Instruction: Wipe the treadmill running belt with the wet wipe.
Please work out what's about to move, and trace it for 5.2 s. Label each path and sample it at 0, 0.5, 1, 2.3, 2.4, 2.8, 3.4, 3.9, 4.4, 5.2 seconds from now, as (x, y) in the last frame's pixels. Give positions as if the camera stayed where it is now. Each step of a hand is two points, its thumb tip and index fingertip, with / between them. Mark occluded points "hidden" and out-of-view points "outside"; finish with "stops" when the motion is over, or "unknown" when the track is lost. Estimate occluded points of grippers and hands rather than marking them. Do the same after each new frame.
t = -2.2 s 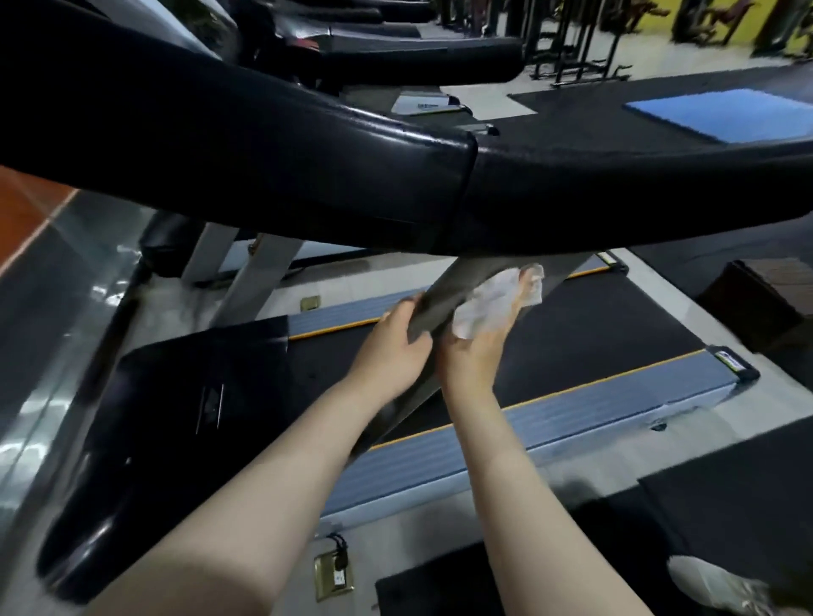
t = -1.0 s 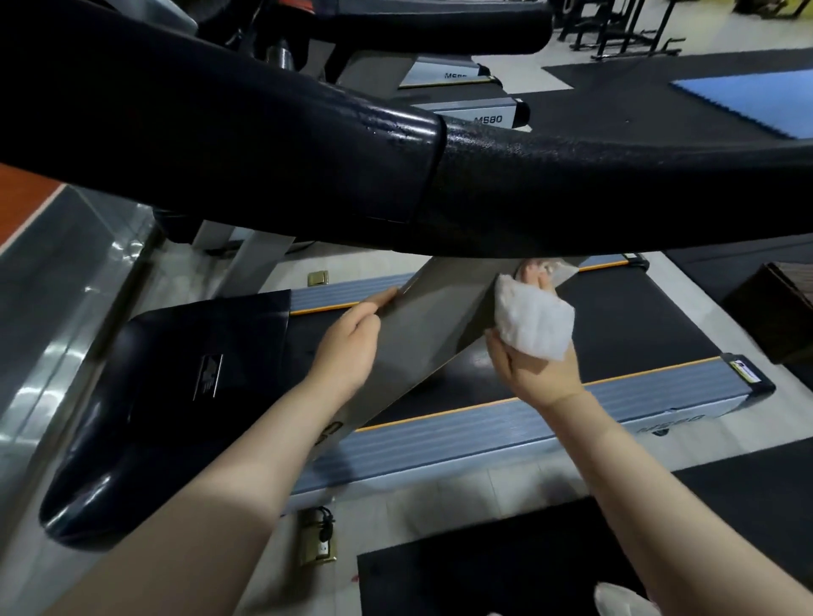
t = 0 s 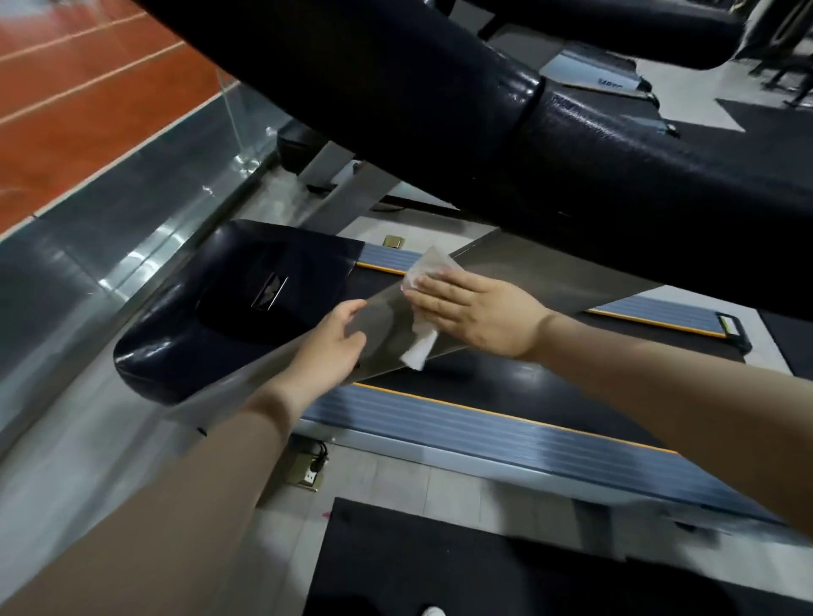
white wet wipe: (426, 305) (423, 313) (397, 347) (352, 374) (343, 368) (328, 377) (303, 375) (296, 397) (285, 398) (263, 403)
left hand: (358, 338)/(369, 306) (335, 323)/(344, 305) (313, 325)/(336, 319) (310, 328)/(323, 317) (309, 328)/(320, 315) (261, 358)/(276, 361) (256, 357)/(274, 355) (254, 356)/(273, 352) (230, 375)/(239, 362) (226, 382)/(229, 367)
right hand: (447, 313)/(423, 292) (439, 343)/(403, 314) (407, 360)/(386, 338) (363, 379)/(346, 361) (350, 372)/(335, 355) (331, 382)/(319, 361) (310, 382)/(296, 364) (308, 401)/(282, 391) (294, 406)/(278, 401) (275, 418)/(264, 409)

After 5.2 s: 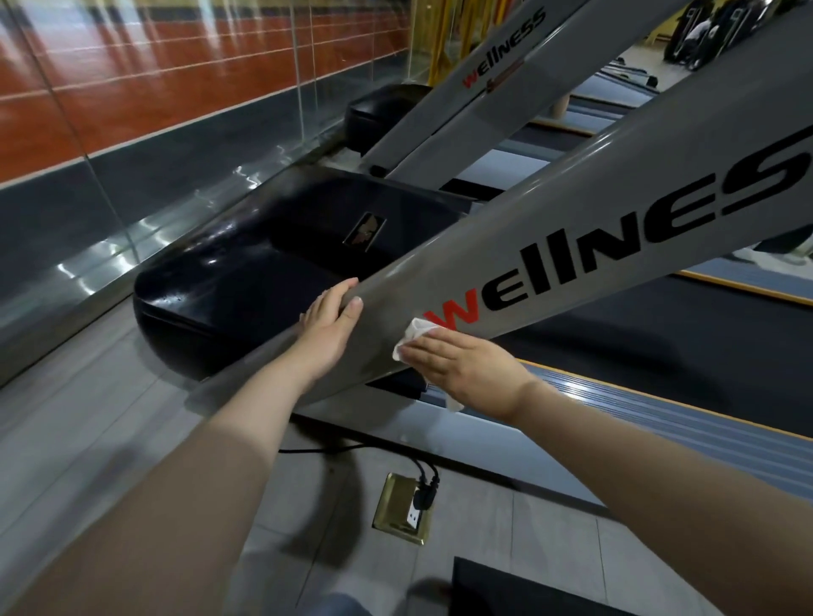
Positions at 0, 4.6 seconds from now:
white wet wipe: (417, 345) (358, 383)
left hand: (355, 296)/(354, 277) (362, 376)/(369, 363)
right hand: (445, 373)/(414, 359) (438, 251)/(445, 240)

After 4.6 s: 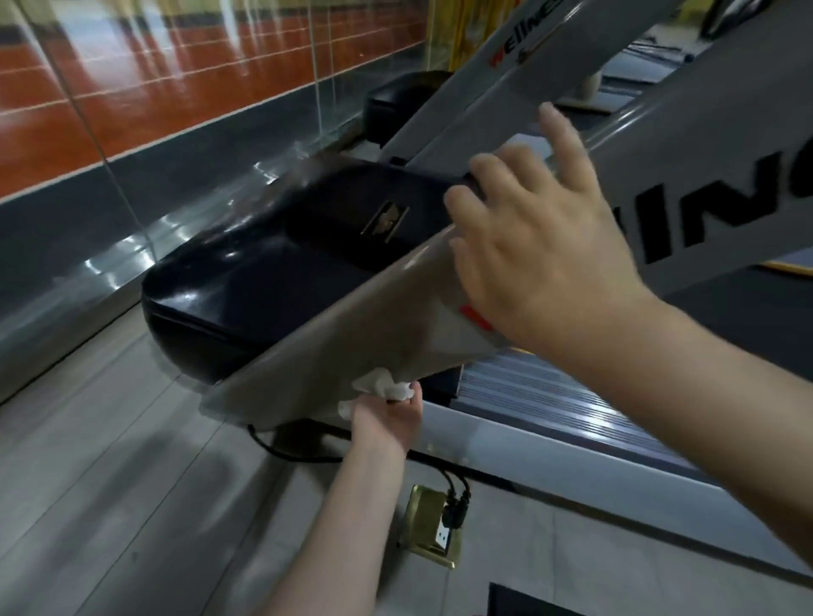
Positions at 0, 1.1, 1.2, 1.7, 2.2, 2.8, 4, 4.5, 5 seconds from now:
white wet wipe: (379, 390) (488, 374) (493, 380) (581, 343) outside hidden hidden outside (649, 332)
left hand: (383, 382)/(391, 367) (490, 372)/(494, 375) (490, 370)/(497, 382) (570, 131)/(565, 102) unknown
right hand: (478, 225)/(486, 212) (492, 388)/(493, 401) (511, 385)/(510, 393) (627, 300)/(615, 295) outside unknown

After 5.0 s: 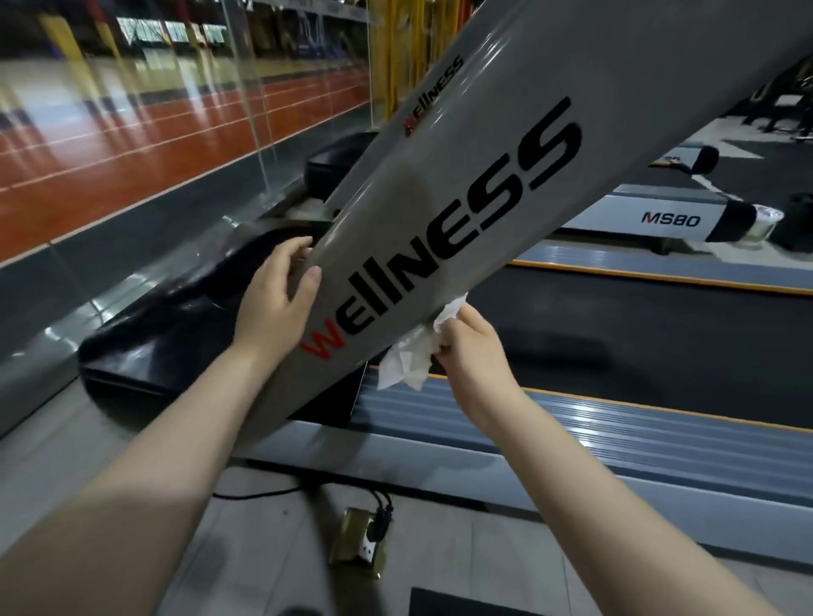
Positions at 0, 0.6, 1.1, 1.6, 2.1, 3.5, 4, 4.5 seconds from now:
white wet wipe: (417, 348) (388, 396) (376, 390) (408, 380) (403, 399) (524, 395) (493, 423) (470, 453)
left hand: (315, 264)/(313, 239) (282, 294)/(285, 265) (283, 296)/(286, 264) (287, 295)/(282, 263) (337, 443)/(337, 397) (357, 448)/(363, 402) (320, 467)/(328, 420) (299, 494)/(302, 450)
right hand: (443, 329)/(420, 318) (379, 412)/(371, 382) (346, 411)/(370, 375) (386, 392)/(400, 367) (380, 420)/(393, 386) (487, 398)/(524, 397) (480, 435)/(487, 413) (481, 479)/(451, 456)

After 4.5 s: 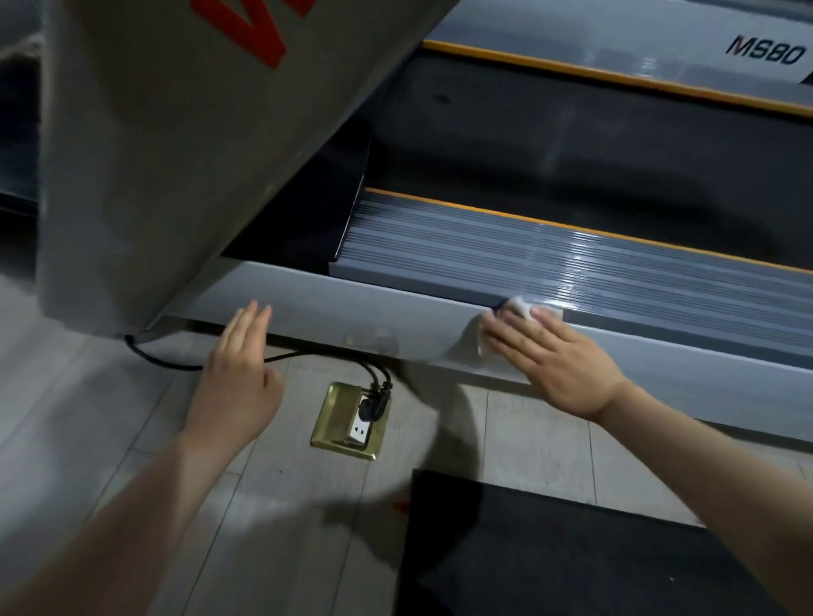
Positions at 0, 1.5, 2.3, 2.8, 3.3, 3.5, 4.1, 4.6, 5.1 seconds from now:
white wet wipe: (518, 320) (352, 341) (309, 327) (223, 294) (224, 301) (224, 304) (420, 287) (604, 252) outside
left hand: (262, 367)/(264, 307) (277, 495)/(254, 450) (55, 270)/outside (15, 128)/(73, 149) (18, 139)/(84, 159) (22, 139)/(83, 161) (267, 297)/(270, 251) (533, 268)/(537, 229) (771, 291)/(766, 249)
right hand: (530, 355)/(489, 323) (383, 363)/(343, 352) (350, 343)/(306, 345) (261, 327)/(216, 314) (224, 341)/(191, 330) (266, 334)/(224, 326) (418, 335)/(397, 280) (598, 259)/(594, 231) outside

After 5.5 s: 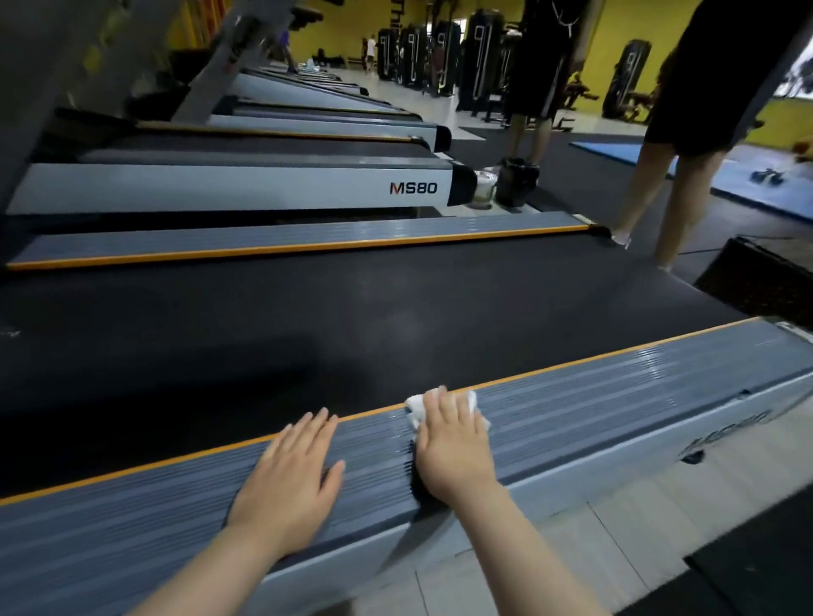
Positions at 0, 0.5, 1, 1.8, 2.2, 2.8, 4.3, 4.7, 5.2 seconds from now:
white wet wipe: (442, 408) (521, 400) (458, 436) (336, 480) (495, 435) (587, 375) (685, 350) (779, 325) (810, 347)
left hand: (342, 457)/(336, 411) (305, 447)/(314, 402) (241, 463)/(260, 429) (236, 446)/(264, 426) (259, 460)/(276, 425) (443, 444)/(445, 406) (684, 356)/(654, 340) (738, 357)/(713, 341) (729, 352)/(712, 341)
right hand: (423, 422)/(428, 397) (500, 400)/(508, 385) (427, 452)/(441, 430) (306, 508)/(319, 473) (467, 438)/(478, 435) (566, 377)/(570, 369) (691, 365)/(664, 353) (768, 323)/(760, 324) (792, 352)/(782, 342)

